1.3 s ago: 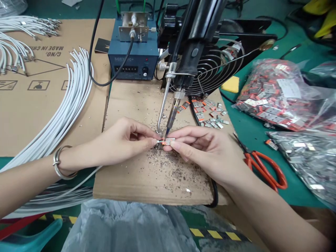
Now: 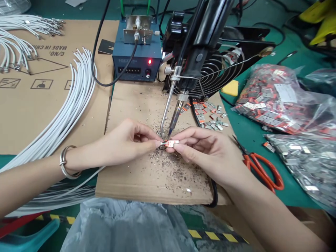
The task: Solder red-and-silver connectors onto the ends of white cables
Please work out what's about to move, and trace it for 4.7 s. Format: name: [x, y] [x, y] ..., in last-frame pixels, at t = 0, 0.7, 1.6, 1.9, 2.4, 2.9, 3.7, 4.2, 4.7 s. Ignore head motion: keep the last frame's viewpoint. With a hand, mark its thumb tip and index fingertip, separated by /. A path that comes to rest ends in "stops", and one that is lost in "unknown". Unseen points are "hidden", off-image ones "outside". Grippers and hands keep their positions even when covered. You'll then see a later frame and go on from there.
white cable: [99, 171] [99, 171] [99, 171] [99, 171] [100, 169] [102, 170] [154, 250] hidden hidden
red-and-silver connector: [172, 143] [172, 144] [172, 144] [172, 143] [172, 142] [171, 145] [173, 241] hidden hidden
left hand: [162, 144]/[164, 148] [163, 144]/[163, 148] [162, 145]/[160, 148] [162, 145]/[159, 148] [161, 143]/[159, 146] [161, 147]/[158, 149] outside/[151, 242] [34, 141]/[41, 138] unknown
right hand: [170, 146]/[171, 142] [171, 147]/[172, 143] [170, 145]/[171, 141] [171, 143]/[170, 139] [169, 143]/[169, 140] [173, 147]/[173, 143] outside/[205, 247] unknown

